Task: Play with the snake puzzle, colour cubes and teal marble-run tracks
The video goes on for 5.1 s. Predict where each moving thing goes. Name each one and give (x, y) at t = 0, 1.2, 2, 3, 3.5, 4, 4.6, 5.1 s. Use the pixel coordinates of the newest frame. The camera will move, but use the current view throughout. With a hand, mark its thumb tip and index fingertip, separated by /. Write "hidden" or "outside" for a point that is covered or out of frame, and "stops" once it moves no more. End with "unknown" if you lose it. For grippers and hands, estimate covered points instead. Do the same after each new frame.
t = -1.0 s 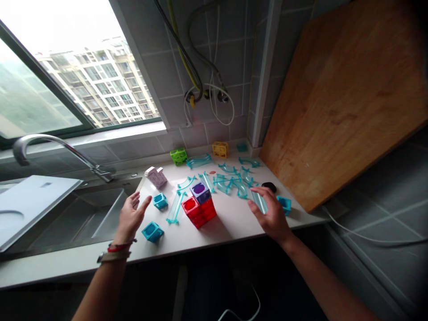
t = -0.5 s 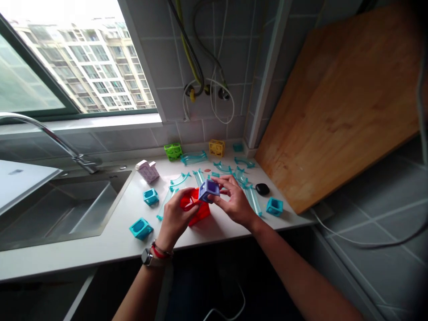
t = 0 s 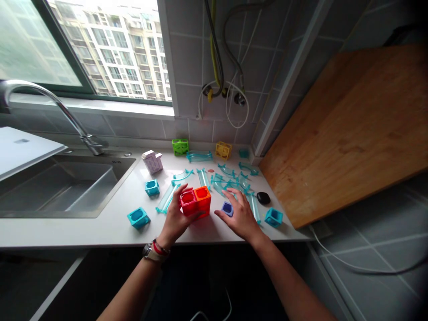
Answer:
red cube: (189, 200) (193, 203) (175, 168) stops
red cube: (191, 210) (191, 213) (192, 211) (197, 213) (196, 212) (191, 186) stops
red cube: hidden hidden hidden (197, 221) (198, 218) (200, 216) (204, 218) (196, 156)
orange cube: (203, 195) (260, 181) stops
orange cube: (204, 206) hidden (207, 207) (233, 159) (232, 164) stops
orange cube: (204, 213) hidden hidden (205, 211) (205, 212) (205, 213) (213, 218) (212, 230)
left hand: (202, 208)/(190, 187) (201, 214)/(196, 201) (200, 215)/(195, 203) (205, 218)/(199, 207) (205, 218)/(199, 200) (205, 222)/(199, 199) (203, 223)/(203, 213) (201, 161)/(198, 154)
right hand: (217, 212)/(221, 191) (195, 212)/(181, 196) (170, 169)/(173, 160) (229, 159)/(231, 155) (194, 220)/(186, 205) (187, 189)/(183, 181) (211, 227)/(205, 215) (210, 235)/(206, 219)

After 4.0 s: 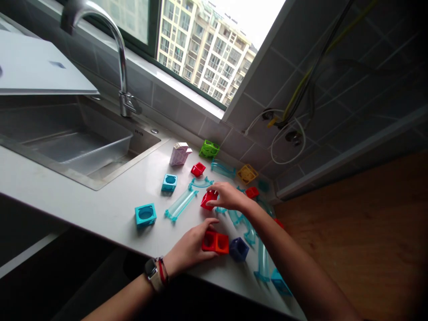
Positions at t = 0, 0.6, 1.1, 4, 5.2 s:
red cube: (210, 241) (211, 244) (229, 170) (223, 178) (223, 178)
orange cube: (222, 244) (227, 254) (225, 270) (223, 263) (223, 263)
yellow cube: (249, 179) (249, 179) (249, 179) (250, 176) (258, 164)
yellow cube: (252, 173) (252, 173) (252, 173) (246, 239) (249, 227)
yellow cube: (245, 169) (245, 169) (245, 169) (250, 260) (237, 250)
left hand: (217, 255)/(219, 222) (211, 251)/(215, 239) (232, 179)/(231, 169) (235, 229)/(254, 242) (249, 221)/(253, 230)
right hand: (208, 204)/(206, 192) (223, 265)/(220, 245) (220, 276)/(221, 253) (243, 173)/(246, 171) (253, 169)/(254, 161)

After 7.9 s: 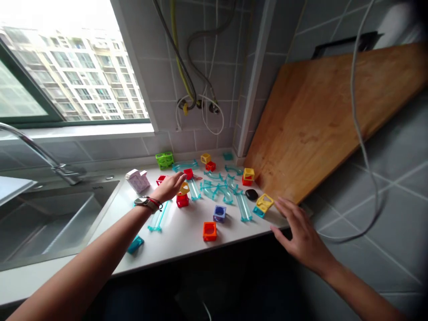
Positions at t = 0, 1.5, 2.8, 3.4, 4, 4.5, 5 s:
yellow cube: (183, 188) (192, 202) stops
green cube: (169, 163) (170, 164) outside outside (259, 167) (251, 167) (251, 167)
green cube: (161, 164) (164, 166) outside outside hidden hidden (269, 210)
green cube: (169, 156) (169, 157) outside outside (223, 270) (213, 262) (204, 245)
green cube: (160, 157) hidden outside (191, 319) (204, 271) (196, 268) (203, 278)
left hand: (187, 176)/(187, 180) (167, 159)/(165, 155) outside outside (214, 275)/(204, 255) (202, 266)/(197, 253) (210, 242)/(210, 240)
right hand: (274, 226)/(275, 203) (227, 225)/(224, 220) outside outside (256, 172)/(254, 160) (249, 185)/(247, 172) (271, 217)/(268, 202)

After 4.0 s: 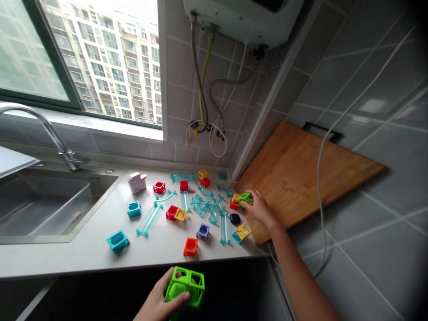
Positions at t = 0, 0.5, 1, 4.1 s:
green cube: hidden hidden (245, 239) (247, 224)
green cube: (195, 286) (188, 276) (185, 260) hidden
green cube: (179, 283) (171, 274) (182, 282) hidden
left hand: (187, 290)/(182, 269) (179, 279)/(176, 266) (191, 260)/(190, 256) unknown
right hand: (242, 203)/(243, 191) (234, 214)/(235, 201) (245, 248)/(246, 233) (236, 306)/(228, 295)

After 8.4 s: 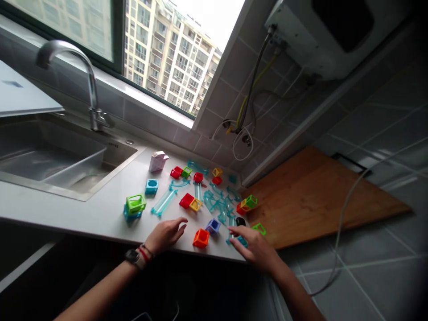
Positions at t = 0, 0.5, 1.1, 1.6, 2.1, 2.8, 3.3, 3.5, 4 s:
straight teal track: (198, 168) (198, 168) (198, 168) (198, 168) (195, 167) (197, 166) (204, 166) (201, 170) (208, 164)
small teal track piece: (233, 178) (233, 178) (232, 178) (229, 190) hidden hidden hidden hidden hidden
left hand: (186, 225)/(188, 223) (185, 226)/(183, 231) stops
right hand: (232, 242)/(227, 230) (231, 180)/(232, 177) (232, 180)/(233, 177) (228, 193)/(230, 192) (197, 168)/(199, 164) (200, 170)/(202, 167) (207, 169)/(208, 166) (204, 172)/(206, 168) (208, 168)/(212, 165)

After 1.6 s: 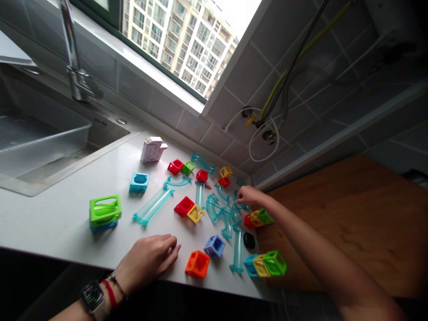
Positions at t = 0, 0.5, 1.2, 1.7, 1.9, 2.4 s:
straight teal track: (203, 163) (199, 162) (201, 161) (209, 163) (206, 167) (215, 160)
right hand: (236, 200)/(239, 199) (202, 164)/(204, 160) (204, 166)/(207, 163) (213, 167)/(215, 162) (209, 170)/(212, 166) (216, 166)/(221, 162)

